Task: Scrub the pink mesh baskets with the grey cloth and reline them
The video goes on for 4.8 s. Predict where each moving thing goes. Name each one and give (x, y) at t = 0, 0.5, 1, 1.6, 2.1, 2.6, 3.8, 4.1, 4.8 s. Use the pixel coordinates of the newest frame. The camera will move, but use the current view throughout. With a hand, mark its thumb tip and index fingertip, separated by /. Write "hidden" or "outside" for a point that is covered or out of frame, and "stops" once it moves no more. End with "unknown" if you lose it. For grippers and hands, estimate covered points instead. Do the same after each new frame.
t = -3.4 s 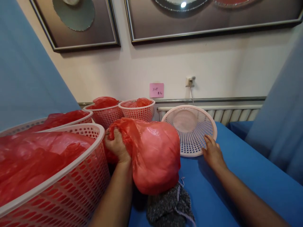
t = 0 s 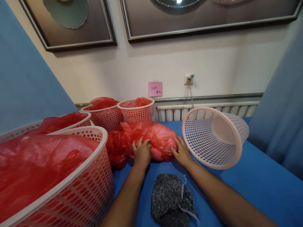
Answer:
pink mesh basket: (215, 136) (215, 136) (215, 136) (219, 130) (191, 125) (189, 127) (184, 124) (185, 124) (188, 125)
red plastic bag: (152, 141) (141, 143) (144, 144) stops
grey cloth: (173, 200) (173, 200) (166, 199) (203, 203) (197, 130) (218, 132) (205, 132) (194, 133) (196, 132)
left hand: (148, 150)/(153, 147) (155, 150)/(160, 143) (172, 142)/(172, 136) (222, 131)/(221, 128) (193, 150)/(194, 146) (192, 151)/(191, 143) (182, 146)/(183, 141) (182, 147)/(183, 142) (187, 143)/(188, 142)
right hand: (172, 148)/(172, 139) (161, 167)/(156, 159) outside/(160, 190) (221, 212)/(205, 187) (193, 141)/(198, 128) (217, 134)/(221, 126) (205, 136)/(207, 127) (196, 141)/(194, 131) (201, 142)/(198, 134)

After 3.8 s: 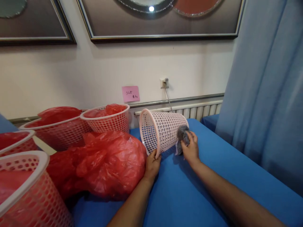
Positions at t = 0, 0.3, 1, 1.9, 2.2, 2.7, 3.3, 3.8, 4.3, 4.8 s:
pink mesh basket: (163, 131) (164, 130) (165, 132) (168, 132) (165, 132) (169, 131) (167, 130) (170, 131) (166, 131) (169, 132)
grey cloth: (183, 136) (172, 139) (174, 138) (181, 131) (188, 128) (184, 133) (176, 138) (166, 147) (194, 130) (201, 129)
left hand: (162, 156)/(163, 149) (161, 157)/(163, 150) (165, 153)/(167, 151) (169, 158)/(170, 156) (168, 159)/(170, 156) (163, 151)/(164, 150) (164, 157)/(167, 153) (167, 157)/(167, 154) (167, 155)/(169, 152) (167, 157)/(171, 158)
right hand: (183, 141)/(184, 132) (174, 149)/(172, 138) (179, 149)/(174, 141) (184, 143)/(180, 135) (187, 140)/(186, 130) (186, 142)/(185, 134) (181, 149)/(176, 141) (172, 162)/(163, 156) (190, 137)/(192, 128) (196, 134)/(197, 127)

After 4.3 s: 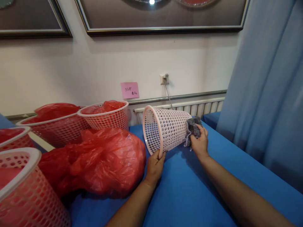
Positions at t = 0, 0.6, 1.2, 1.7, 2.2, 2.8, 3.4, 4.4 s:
grey cloth: (194, 128) (201, 127) (196, 128) (181, 132) (169, 145) (187, 130) (193, 127) (172, 139)
left hand: (166, 153)/(168, 150) (166, 155)/(170, 156) (165, 153)/(167, 152) (168, 156)/(169, 154) (169, 157)/(169, 156) (166, 155)/(168, 154) (164, 161)/(169, 157) (171, 159)/(168, 145)
right hand: (190, 135)/(192, 126) (196, 132)/(197, 125) (193, 134)/(197, 126) (184, 145)/(181, 136) (172, 163)/(164, 156) (186, 141)/(187, 130) (193, 134)/(200, 121) (173, 153)/(171, 143)

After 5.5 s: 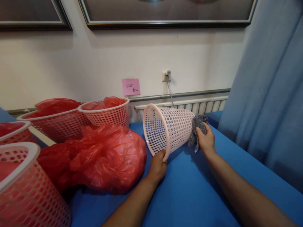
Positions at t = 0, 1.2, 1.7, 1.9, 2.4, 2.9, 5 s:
pink mesh basket: (168, 129) (169, 129) (170, 127) (168, 128) (168, 129) (174, 127) (169, 127)
grey cloth: (198, 129) (191, 130) (172, 141) (176, 134) (189, 128) (170, 144) (172, 145)
left hand: (167, 159)/(173, 152) (166, 160)/(171, 156) (167, 153)/(169, 147) (167, 151)/(169, 150) (168, 154)/(170, 154) (170, 157)/(171, 154) (170, 156)/(170, 146)
right hand: (196, 128)/(199, 122) (193, 133)/(195, 126) (173, 156)/(169, 146) (175, 147)/(176, 136) (189, 135)/(189, 127) (172, 160)/(165, 152) (173, 161)/(167, 151)

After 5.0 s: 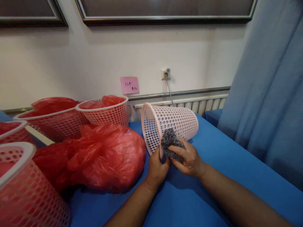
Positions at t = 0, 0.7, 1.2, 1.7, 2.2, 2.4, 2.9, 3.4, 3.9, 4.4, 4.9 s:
pink mesh basket: (169, 125) (167, 125) (167, 126) (167, 126) (164, 127) (167, 125) (161, 129) (161, 128) (163, 127) (164, 126) (166, 128)
grey cloth: (171, 143) (174, 139) (195, 130) (171, 143) (184, 131) (170, 144) (186, 131) (185, 131) (175, 139) (176, 136) (195, 132)
left hand: (170, 154)/(169, 145) (166, 156)/(170, 151) (166, 153)/(168, 150) (165, 153)/(168, 150) (163, 160)/(169, 154) (166, 155)/(168, 150) (164, 161)/(170, 153) (164, 154)/(168, 152) (165, 153)/(168, 151) (164, 159)/(169, 152) (167, 153)/(169, 153)
right hand: (173, 159)/(166, 150) (176, 150)/(173, 139) (194, 129)/(196, 124) (174, 155)/(168, 147) (184, 137)/(184, 128) (171, 157)/(165, 148) (185, 135)/(186, 127) (185, 136)/(185, 129) (178, 146)/(176, 136) (178, 145)/(177, 134) (194, 128)/(196, 124)

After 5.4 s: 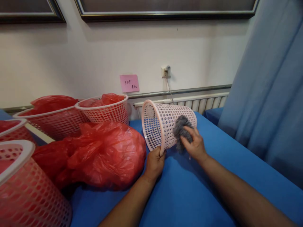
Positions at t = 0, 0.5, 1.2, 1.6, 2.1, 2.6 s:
grey cloth: (183, 131) (173, 139) (174, 135) (196, 129) (176, 131) (193, 130)
right hand: (183, 137)/(183, 128) (174, 151)/(169, 142) (176, 146)/(173, 136) (195, 127)/(197, 123) (177, 143)/(174, 133) (192, 128)/(193, 123)

